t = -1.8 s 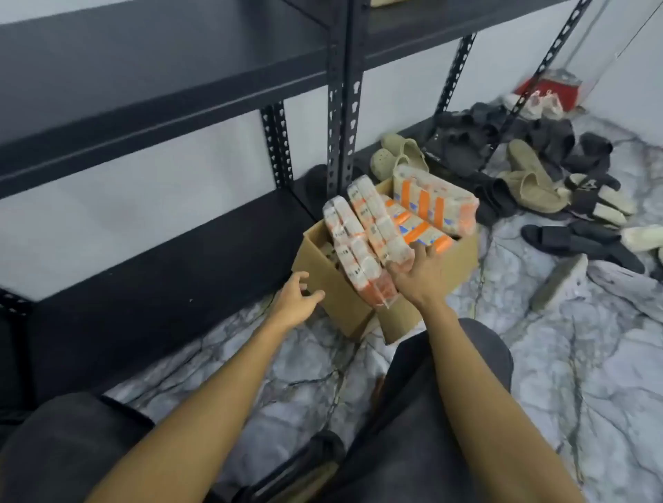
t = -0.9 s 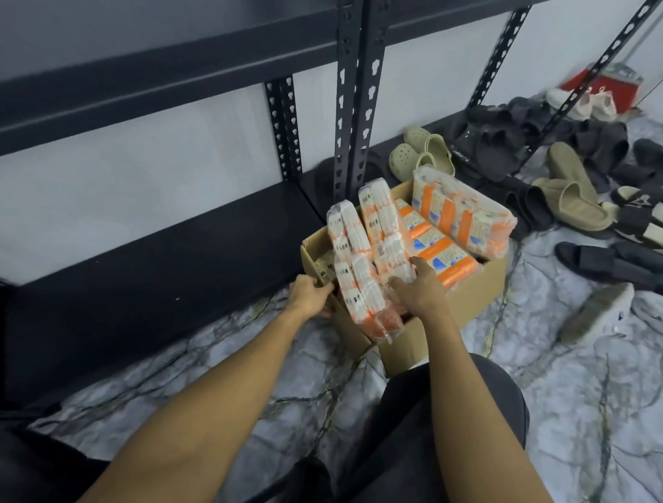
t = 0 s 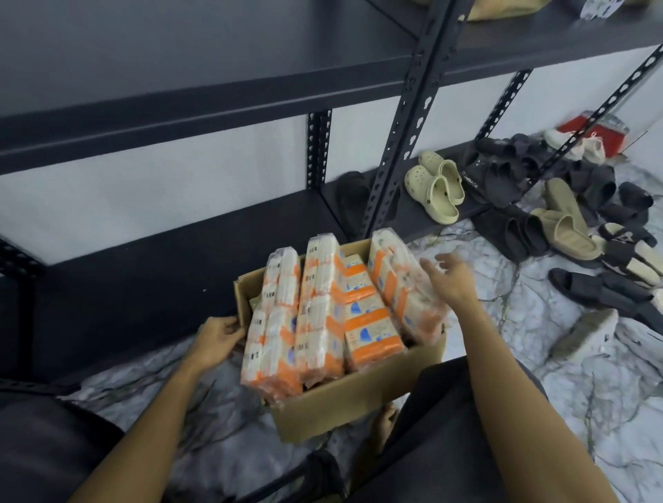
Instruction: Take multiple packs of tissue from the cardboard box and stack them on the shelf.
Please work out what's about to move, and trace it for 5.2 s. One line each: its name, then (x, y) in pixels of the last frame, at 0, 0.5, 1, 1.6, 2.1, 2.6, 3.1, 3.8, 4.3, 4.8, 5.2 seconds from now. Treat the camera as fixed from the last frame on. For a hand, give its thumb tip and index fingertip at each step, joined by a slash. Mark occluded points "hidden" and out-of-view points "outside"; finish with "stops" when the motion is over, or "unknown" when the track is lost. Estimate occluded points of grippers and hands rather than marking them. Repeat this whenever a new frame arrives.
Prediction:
cardboard box: (340, 344) (336, 342) (261, 367) (220, 391) (222, 391) (225, 386) stops
orange and white tissue pack: (321, 306) (321, 306) (321, 306) (321, 306) (321, 306) (321, 306) (201, 343) (230, 319) (231, 304) (187, 268) (87, 48)
orange and white tissue pack: (273, 322) (265, 325) (172, 366) (118, 392) (119, 397) (93, 412) stops
left hand: (246, 332)/(250, 335) (274, 307)/(246, 307) (183, 345)/(163, 342) (104, 383)/(118, 390) (124, 379)/(110, 380) (174, 353)/(140, 326) (182, 355)/(172, 336) (182, 311)/(197, 292) (117, 306)/(114, 271) outside outside
right hand: (420, 260)/(436, 259) (390, 268)/(393, 282) (313, 290)/(320, 298) (272, 304)/(285, 314) (283, 308)/(293, 311) (230, 362)/(240, 324) (187, 354)/(201, 320) (255, 281)/(268, 262) (274, 286)/(275, 274) (233, 302)/(249, 278) (134, 85)/(158, 89)

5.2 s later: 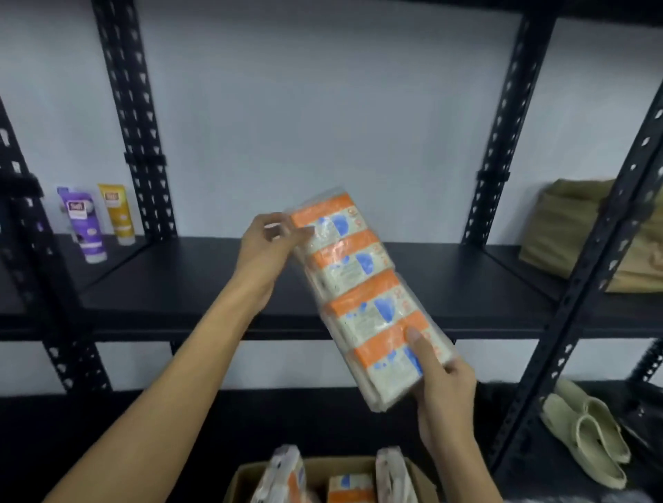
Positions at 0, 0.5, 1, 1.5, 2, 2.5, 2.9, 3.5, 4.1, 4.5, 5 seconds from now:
orange and white tissue pack: (365, 299) (343, 298) (345, 297) (344, 289) (329, 274) (328, 288) (348, 292) (362, 291) (362, 284) (386, 279) (456, 272)
left hand: (312, 230)/(292, 220) (305, 250)/(298, 247) (316, 258)/(314, 247) (330, 251)/(333, 228) (316, 263)/(292, 252) (313, 259)/(298, 264) (331, 259)/(347, 273) (350, 231)/(352, 235) (370, 246)/(371, 239) (375, 238)/(353, 227) (449, 236)/(430, 234)
right hand: (406, 334)/(405, 330) (367, 299)/(375, 318) (362, 282)/(351, 276) (346, 287)/(358, 268) (363, 275)/(368, 262) (385, 270)/(386, 251) (363, 262)/(366, 260) (351, 262)/(356, 244) (331, 286)/(347, 276) (377, 305)/(382, 281) (466, 290)/(466, 266)

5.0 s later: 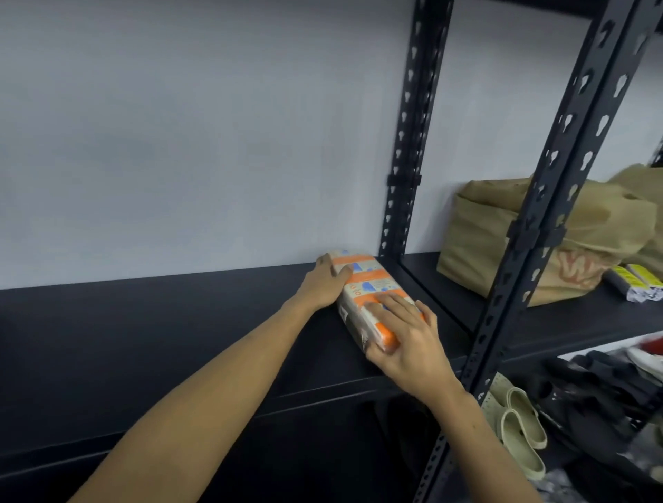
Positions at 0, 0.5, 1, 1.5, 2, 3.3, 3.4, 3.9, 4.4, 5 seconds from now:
orange and white tissue pack: (368, 299) (393, 278) (395, 277) (392, 274) (397, 289) stops
orange and white tissue pack: hidden hidden hidden hidden outside outside outside outside (95, 502) (180, 398)
left hand: (353, 263)/(335, 256) (375, 247)/(355, 237) (378, 246)/(358, 236) (357, 269)/(343, 266) (281, 389)/(269, 351) outside outside outside (116, 382)/(136, 335) (171, 334)/(176, 328)
right hand: (368, 343)/(368, 308) (393, 307)/(411, 270) (388, 310)/(411, 272) (394, 304)/(412, 275) (329, 371)/(332, 353) outside outside outside (188, 393)/(191, 364) (229, 336)/(223, 340)

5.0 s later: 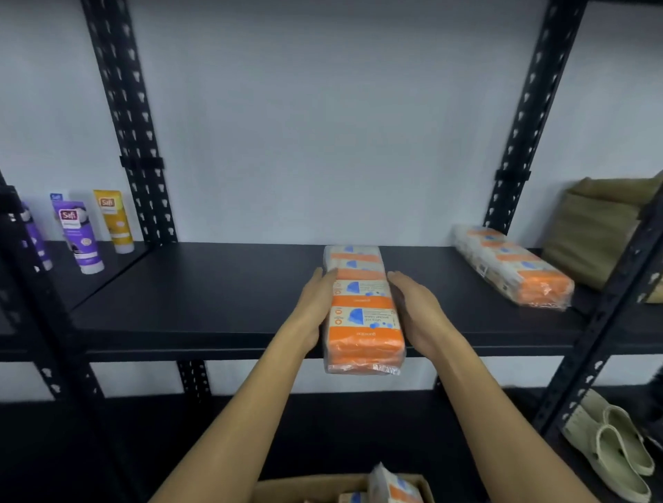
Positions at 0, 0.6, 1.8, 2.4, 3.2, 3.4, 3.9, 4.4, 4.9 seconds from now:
orange and white tissue pack: (360, 309) (365, 301) (359, 302) (362, 289) (472, 234) (490, 242) (492, 253) (494, 251) (496, 250)
left hand: (342, 271)/(334, 272) (359, 274)/(349, 264) (382, 245)/(362, 240) (363, 239)/(339, 247) (484, 180)/(465, 189) (505, 193)/(482, 201) (492, 205)/(471, 219) (488, 208)/(483, 217) (479, 206)/(468, 223)
right hand: (386, 276)/(375, 281) (374, 277)/(368, 271) (357, 290)/(360, 287) (371, 291)/(383, 282) (512, 255)/(515, 236) (525, 261)/(530, 242) (514, 271)/(536, 242) (514, 266)/(554, 233) (514, 263)/(555, 231)

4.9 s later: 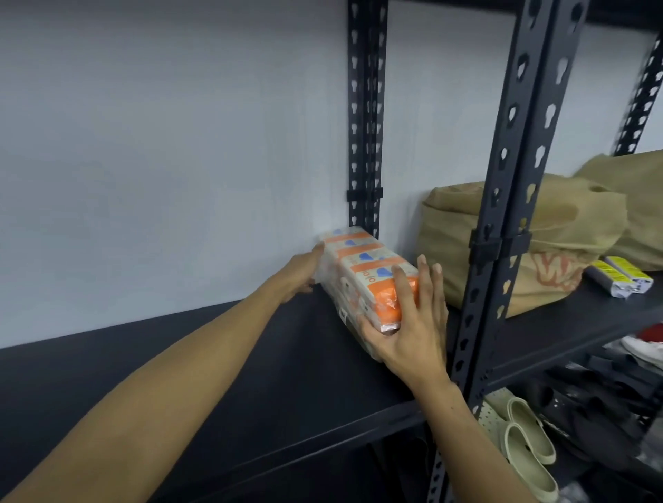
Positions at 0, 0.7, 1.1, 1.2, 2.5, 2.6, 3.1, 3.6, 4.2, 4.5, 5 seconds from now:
left hand: (325, 241)/(324, 259) (243, 473)/(237, 416) outside outside outside outside outside outside outside (76, 450)/(102, 425) (75, 414)/(101, 410)
right hand: (360, 316)/(398, 266) (334, 425)/(362, 389) outside outside outside outside outside outside outside/(107, 455) (133, 400)/(131, 391) (143, 389)/(154, 391)

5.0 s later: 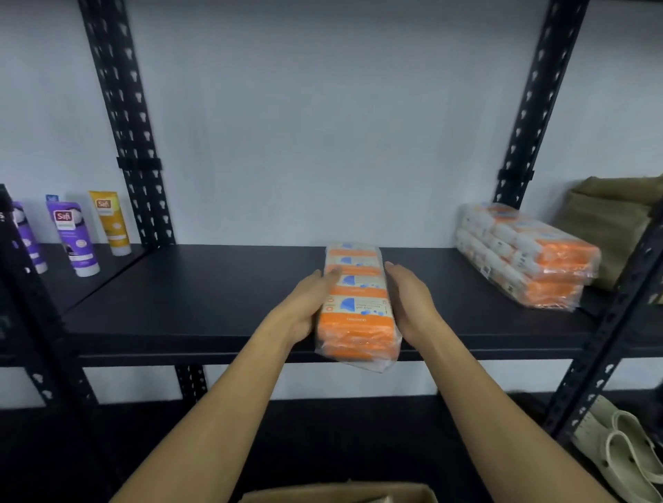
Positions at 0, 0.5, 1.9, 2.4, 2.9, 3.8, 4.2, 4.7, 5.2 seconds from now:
orange and white tissue pack: (356, 303) (360, 303) (357, 291) (357, 294) (363, 279) (452, 258) (557, 186) (555, 208) (549, 207)
left hand: (343, 272)/(345, 278) (345, 278)/(343, 272) (369, 247)/(354, 242) (362, 247)/(345, 242) (353, 241)/(334, 247) (400, 215)/(379, 217) (499, 151)/(469, 156) (504, 187)/(491, 197) (504, 189)/(496, 196)
right hand: (382, 267)/(374, 276) (365, 285)/(363, 275) (342, 291)/(348, 273) (351, 289)/(358, 294) (351, 304)/(365, 296) (450, 315)/(458, 272) (553, 234)/(564, 200) (539, 235)/(576, 203) (528, 240)/(578, 204)

